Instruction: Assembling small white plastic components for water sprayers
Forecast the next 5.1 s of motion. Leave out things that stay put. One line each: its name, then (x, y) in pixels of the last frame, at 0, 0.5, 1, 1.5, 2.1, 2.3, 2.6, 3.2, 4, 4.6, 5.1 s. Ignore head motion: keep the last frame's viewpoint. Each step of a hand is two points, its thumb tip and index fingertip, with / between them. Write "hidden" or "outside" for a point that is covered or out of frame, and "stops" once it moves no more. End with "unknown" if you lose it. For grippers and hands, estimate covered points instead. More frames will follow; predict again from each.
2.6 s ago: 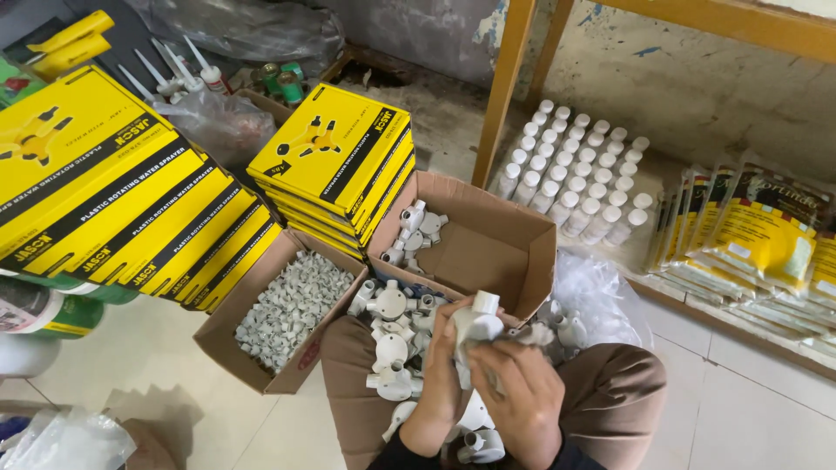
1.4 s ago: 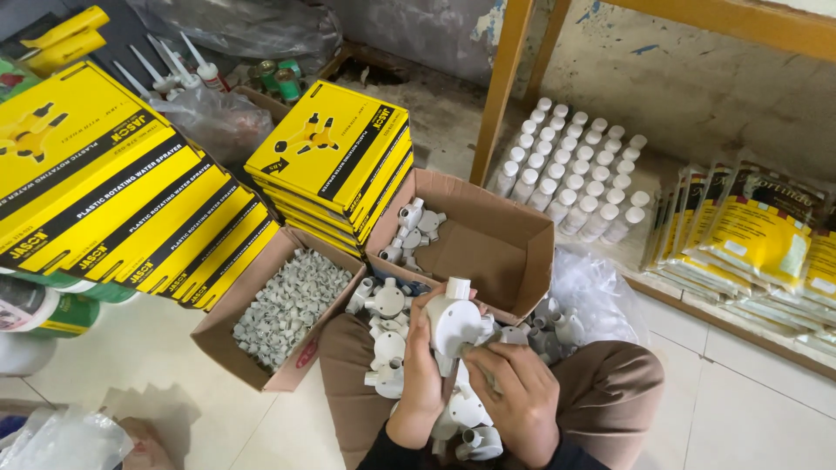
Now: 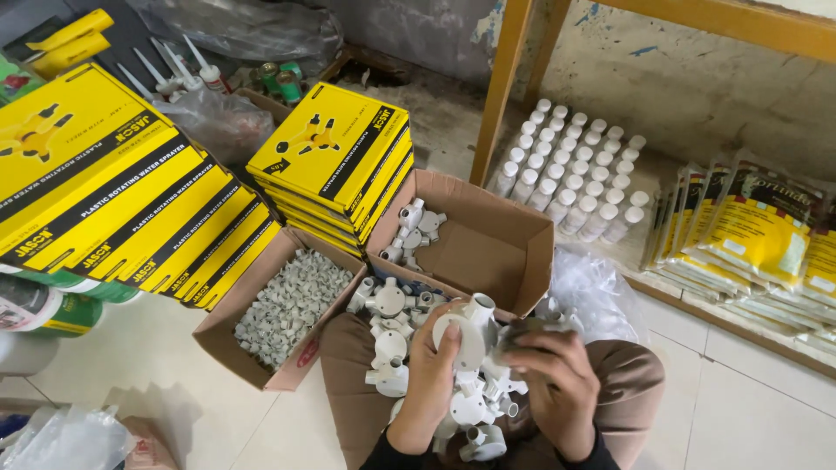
gray-brown wiping cloth: (520, 339) (495, 387) (533, 357) (479, 340) (491, 348) (500, 359) (487, 334) (513, 357) (459, 369) (485, 281) (439, 262)
white round plastic junction fitting: (462, 336) (467, 337) (455, 328) (433, 333) (456, 347) (454, 342) (459, 345) (454, 335) (429, 347) hidden hidden
left hand: (454, 326)/(470, 309) (447, 332)/(460, 308) (451, 328)/(447, 298) (410, 333)/(411, 295) (433, 348)/(455, 326) (423, 339)/(439, 321) (447, 341)/(467, 323) (411, 318)/(446, 302) (418, 339)/(421, 320) (400, 249)/(402, 240) (422, 250)/(422, 244)
right hand: (515, 351)/(505, 355) (525, 354)/(506, 348) (593, 340)/(573, 336) (454, 379)/(442, 354) (481, 340)/(486, 335) (474, 360)/(475, 358) (470, 344)/(483, 338) (503, 339)/(495, 334) (447, 364)/(456, 363) (486, 259)/(485, 259) (426, 234)/(424, 222)

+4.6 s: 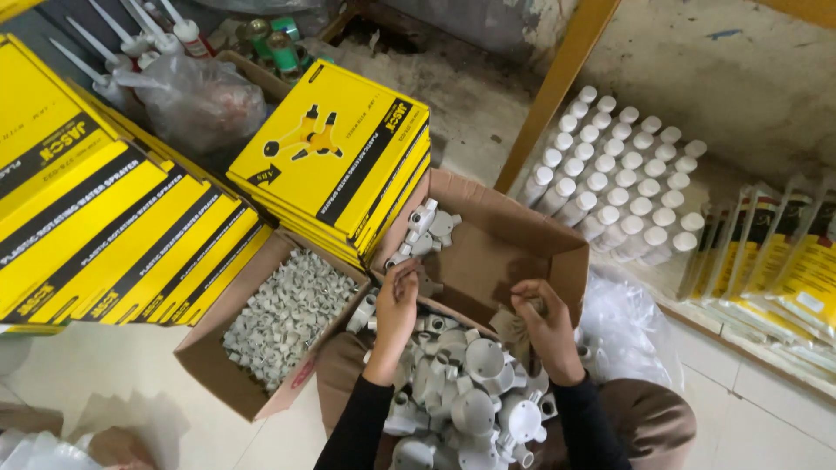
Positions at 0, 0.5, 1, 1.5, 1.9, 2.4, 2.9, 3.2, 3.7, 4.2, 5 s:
gray-brown wiping cloth: (513, 324) (452, 268) (462, 273) (577, 426) (562, 434) outside outside outside outside outside outside
white round plastic junction fitting: (422, 219) (422, 219) (440, 226) (487, 362) (503, 463) outside outside outside outside outside outside
left hand: (415, 277)/(416, 261) (433, 251)/(433, 244) (439, 229)/(417, 215) (445, 365)/(478, 331) outside/(509, 442) outside/(479, 442) outside/(471, 461) outside outside outside outside/(483, 461)
right hand: (516, 297)/(514, 296) (439, 237)/(437, 220) (463, 243)/(462, 226) (578, 415)/(617, 429) outside/(505, 442) outside outside outside outside outside outside

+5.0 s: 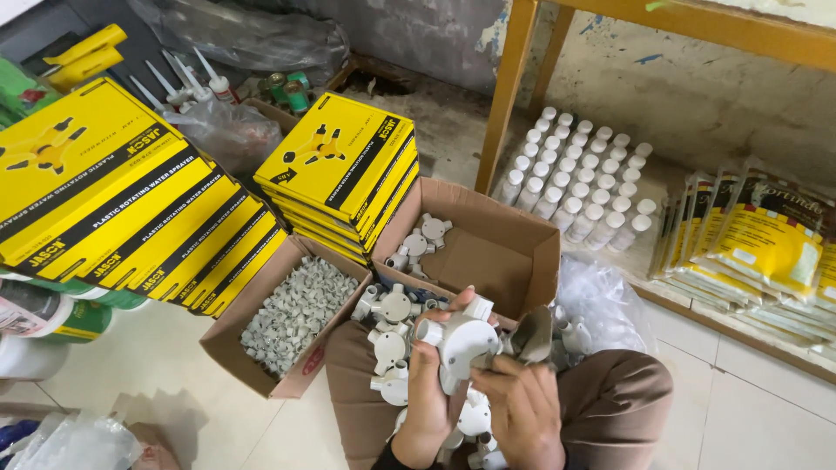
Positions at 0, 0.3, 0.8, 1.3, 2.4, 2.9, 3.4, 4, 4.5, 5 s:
gray-brown wiping cloth: (528, 339) (547, 323) (539, 370) (520, 337) (509, 387) (501, 362) (520, 374) (524, 358) (528, 353) (534, 350)
white round plastic junction fitting: (465, 345) (480, 343) (480, 350) (476, 339) (484, 347) (473, 335) (475, 341) stops
left hand: (422, 348)/(451, 323) (457, 348)/(488, 329) (427, 349)/(475, 319) (462, 342)/(470, 311) (457, 344)/(479, 288) (440, 339)/(458, 300) (437, 355)/(452, 311) (439, 347)/(448, 311) (447, 349)/(461, 321) (439, 351)/(451, 326)
right hand: (489, 377)/(481, 373) (488, 361)/(485, 351) (544, 363)/(537, 357) (496, 378)/(495, 382) (529, 392)/(520, 383) (479, 392)/(477, 375) (499, 352)/(511, 354) (501, 342)/(512, 345) (503, 333)/(514, 336) (508, 331)/(516, 334)

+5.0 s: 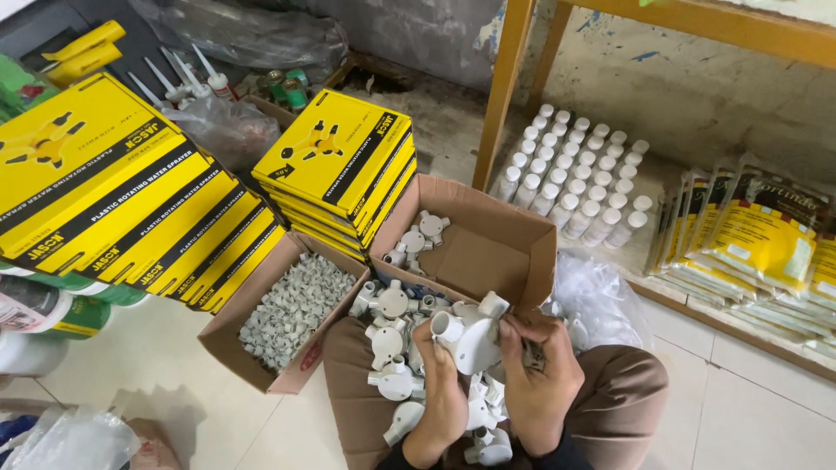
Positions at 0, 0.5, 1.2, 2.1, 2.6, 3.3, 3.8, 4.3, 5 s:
gray-brown wiping cloth: (530, 346) (529, 351) (511, 359) (483, 320) (508, 335) (476, 368) (500, 356) (473, 397) (513, 343)
white round plastic junction fitting: (473, 338) (476, 345) (464, 335) (450, 359) (447, 339) (432, 334) (437, 328) (441, 367) (432, 349)
left hand: (436, 347)/(448, 322) (446, 357)/(458, 335) (434, 351)/(436, 319) (471, 362)/(442, 333) (467, 356)/(453, 342) (437, 345)/(415, 307) (432, 330)/(405, 324) (438, 359)/(428, 348) (408, 305)/(405, 295)
right hand: (504, 326)/(512, 330) (501, 322)/(509, 328) (490, 340)/(498, 337) (470, 377)/(462, 332) (489, 368)/(492, 372) (471, 367)/(469, 339) (483, 361)/(487, 338) (453, 392)/(455, 387) (518, 301)/(508, 300)

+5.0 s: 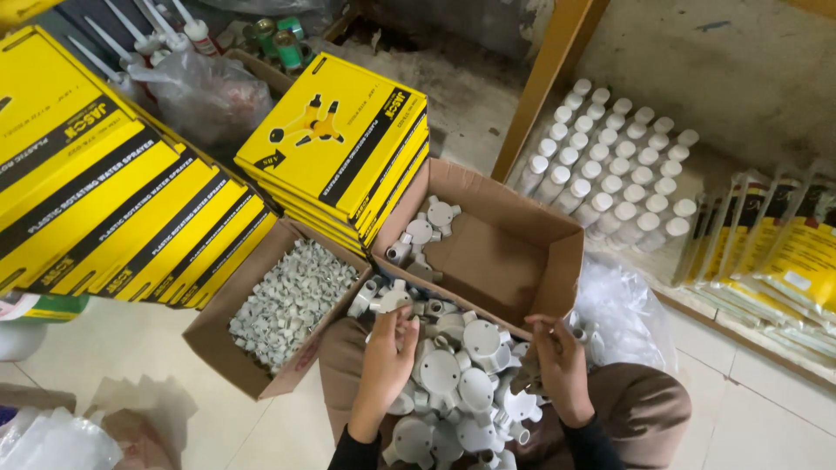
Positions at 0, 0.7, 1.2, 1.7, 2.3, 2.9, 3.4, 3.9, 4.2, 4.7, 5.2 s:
gray-brown wiping cloth: (530, 372) (461, 260) (470, 261) (536, 326) (511, 410) (513, 430) (548, 426) (512, 419) (530, 448) (536, 444) (525, 449)
white round plastic junction fitting: (441, 214) (446, 212) (469, 211) (485, 280) (476, 412) (470, 425) (491, 460) (480, 428) (479, 434) (485, 438) (470, 433)
left hand: (415, 323)/(410, 307) (446, 200)/(436, 204) (476, 203)/(456, 199) (471, 278)/(489, 237) (434, 424)/(460, 318) (426, 456)/(449, 347) outside/(487, 383) (460, 467)/(469, 337) outside/(452, 343) outside/(472, 354) (386, 439)/(453, 337)
right hand: (539, 326)/(527, 321) (456, 240)/(460, 240) (465, 229)/(468, 241) (557, 292)/(558, 300) (495, 434)/(490, 411) (497, 423)/(504, 412) (532, 405)/(540, 396) (486, 434)/(497, 432) (515, 424)/(522, 413) (521, 427)/(530, 419) (514, 435)/(512, 418)

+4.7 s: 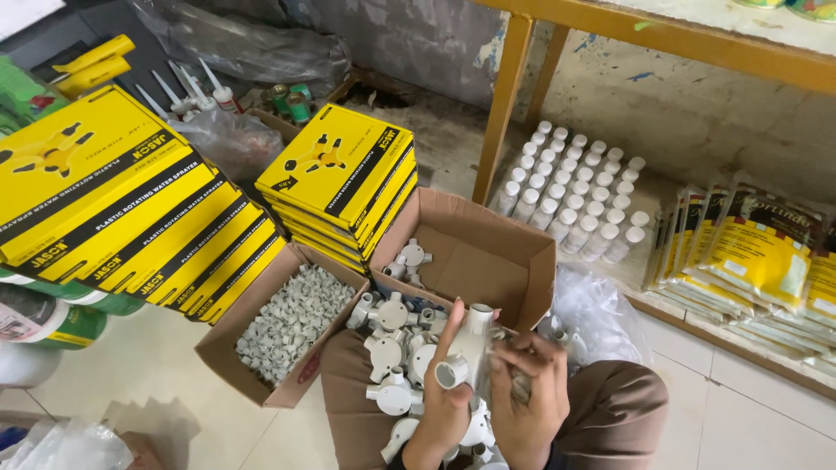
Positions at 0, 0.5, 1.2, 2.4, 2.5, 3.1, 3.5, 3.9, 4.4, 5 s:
gray-brown wiping cloth: (512, 366) (507, 382) (508, 367) (513, 368) (499, 373) (496, 364) (480, 360) (474, 380) (486, 388) (499, 376)
white round plastic junction fitting: (468, 354) (456, 350) (474, 342) (478, 357) (466, 352) (474, 350) (459, 339) (453, 341) (449, 352) (458, 343)
left hand: (458, 394)/(458, 306) (388, 358)/(441, 288) (463, 360)/(487, 318) (451, 357)/(486, 331) (430, 357)/(483, 328) (448, 331)/(477, 329) (431, 324)/(454, 335) (411, 314)/(462, 319) (443, 354)/(439, 319) (437, 350)/(448, 310)
right hand: (499, 354)/(506, 346) (496, 370)/(495, 359) (484, 348)/(493, 339) (501, 359)/(497, 349) (478, 366)/(478, 357) (472, 362)/(475, 351) (475, 380)/(466, 379) (472, 404)/(458, 397) (502, 359)/(491, 350) (516, 345)/(507, 342)

